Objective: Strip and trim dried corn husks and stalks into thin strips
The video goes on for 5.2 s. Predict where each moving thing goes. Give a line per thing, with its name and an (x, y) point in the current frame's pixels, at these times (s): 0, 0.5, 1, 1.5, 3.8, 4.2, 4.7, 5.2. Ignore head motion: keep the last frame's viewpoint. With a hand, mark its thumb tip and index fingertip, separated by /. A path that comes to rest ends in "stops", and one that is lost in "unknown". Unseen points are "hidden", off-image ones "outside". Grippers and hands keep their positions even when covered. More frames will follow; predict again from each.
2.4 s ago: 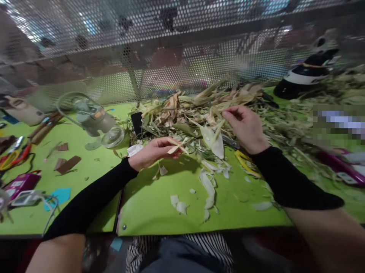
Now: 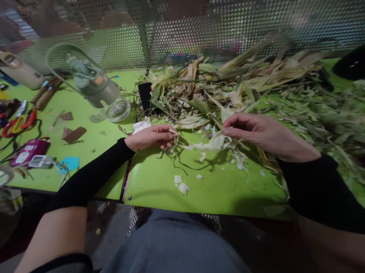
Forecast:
red and yellow handled scissors: (282, 146) (282, 146) (282, 146) (282, 146) hidden (268, 128) (275, 129) (279, 123)
pale tapered corn husk piece: hidden hidden hidden hidden (209, 90) (221, 105) (225, 107) (203, 95)
long green corn stalk: hidden (228, 106) (222, 73) hidden hidden hidden hidden hidden
thin corn husk strip: (176, 139) (188, 154) (186, 122) hidden hidden hidden hidden hidden
broad pale corn husk: (217, 141) (222, 162) stops
left hand: (176, 137)/(177, 135) (185, 151)/(186, 150) (190, 119)/(191, 115) (204, 98)/(201, 99) (207, 93)/(201, 101) (225, 103)/(215, 114) (231, 108)/(216, 120) (205, 87)/(198, 94)
right hand: (220, 131)/(223, 134) (195, 119)/(194, 121) (211, 83)/(220, 79) unknown

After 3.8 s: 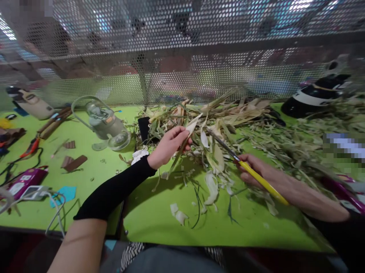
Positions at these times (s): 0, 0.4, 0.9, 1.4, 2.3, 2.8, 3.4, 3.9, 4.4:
red and yellow handled scissors: hidden (233, 159) (235, 161) (241, 154) (228, 173) (233, 174) (229, 173) (248, 161) (248, 161)
pale tapered corn husk piece: (191, 129) (200, 140) (203, 142) (187, 132) (190, 144) (189, 144) (192, 140) (195, 141) (191, 136)
left hand: (190, 130)/(186, 136) (203, 140)/(197, 146) (207, 143)/(199, 151) (188, 127)/(184, 131) (190, 131)/(184, 135) (190, 131)/(184, 135) (192, 134)/(186, 136) (199, 143)/(189, 143) (201, 139)/(188, 142)

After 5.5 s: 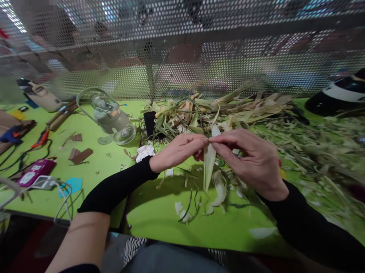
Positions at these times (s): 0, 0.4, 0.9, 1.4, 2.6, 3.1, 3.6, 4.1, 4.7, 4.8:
pale tapered corn husk piece: (209, 161) (213, 164) (210, 160) (209, 153) (209, 156) (214, 161) (213, 162) (212, 171) (214, 164) (213, 164)
left hand: (210, 139)/(201, 157) (216, 141)/(203, 156) (221, 140)/(201, 153) (221, 143)/(207, 153) (222, 140)/(210, 140) (226, 141)/(213, 144) (226, 141)/(213, 143) (228, 151)/(214, 155) (226, 147)/(214, 152) (224, 147)/(213, 152)
right hand: (212, 142)/(205, 143) (216, 144)/(208, 146) (214, 141)/(212, 142) (216, 142)/(213, 144) (215, 140)/(211, 142) (216, 141)/(213, 145) (214, 143)/(208, 145) (217, 152)/(208, 155) (218, 145)/(212, 147) (218, 145)/(213, 148)

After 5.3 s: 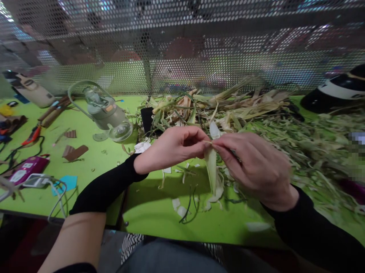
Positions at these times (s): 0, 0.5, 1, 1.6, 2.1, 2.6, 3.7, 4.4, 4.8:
pale tapered corn husk piece: (211, 165) (213, 168) (206, 158) (212, 142) (201, 149) (210, 141) (213, 140) (216, 143) (210, 148)
left hand: (223, 147)/(208, 149) (217, 153)/(206, 152) (204, 149)/(202, 148) (226, 143)/(209, 146) (228, 134)/(210, 142) (224, 138)/(212, 142) (228, 142)/(211, 143) (232, 140)/(216, 140) (231, 138)/(219, 141)
right hand: (214, 144)/(210, 145) (216, 149)/(206, 152) (210, 144)/(208, 145) (218, 141)/(212, 142) (217, 144)/(205, 145) (217, 138)/(212, 140) stops

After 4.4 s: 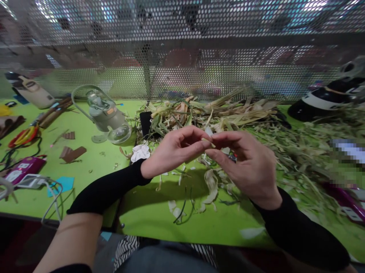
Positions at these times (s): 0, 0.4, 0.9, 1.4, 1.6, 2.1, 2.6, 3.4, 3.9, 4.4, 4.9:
pale tapered corn husk piece: (209, 146) (203, 150) (202, 149) (201, 149) (203, 150) (203, 151) (206, 151) (209, 147) (206, 144) (205, 149) (206, 146)
left hand: (222, 142)/(209, 143) (221, 141)/(212, 143) (218, 138)/(208, 139) (221, 138)/(207, 142) (224, 140)/(206, 143) (225, 146)/(206, 143) (227, 147)/(207, 147) (224, 147)/(207, 149) (221, 143)/(209, 144) (219, 145)/(208, 145) (215, 146)/(210, 143)
right hand: (203, 149)/(205, 140) (205, 146)/(206, 141) (209, 144)/(207, 145) (211, 143)/(210, 144) (213, 143)/(210, 146) (209, 145)/(209, 144) (214, 145)/(211, 148) (215, 147)/(211, 148) (213, 143)/(211, 143) (211, 147)/(206, 146) (212, 144)/(209, 145)

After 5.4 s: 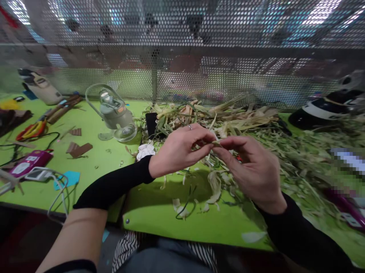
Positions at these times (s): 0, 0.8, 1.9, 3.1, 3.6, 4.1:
red and yellow handled scissors: (239, 159) (239, 159) (239, 159) (237, 161) (240, 164) (248, 160)
pale tapered corn husk piece: (214, 143) (209, 141) (211, 147) (199, 129) (194, 118) (190, 116)
left hand: (213, 145)/(214, 146) (212, 145)/(205, 145) (230, 146)/(211, 147) (197, 125)/(194, 125) (192, 116)/(188, 116) (191, 114)/(185, 115)
right hand: (213, 147)/(216, 144) (213, 143)/(211, 144) (213, 148)/(211, 143) (240, 161)/(240, 160) (249, 159)/(250, 161) (230, 158)/(243, 156)

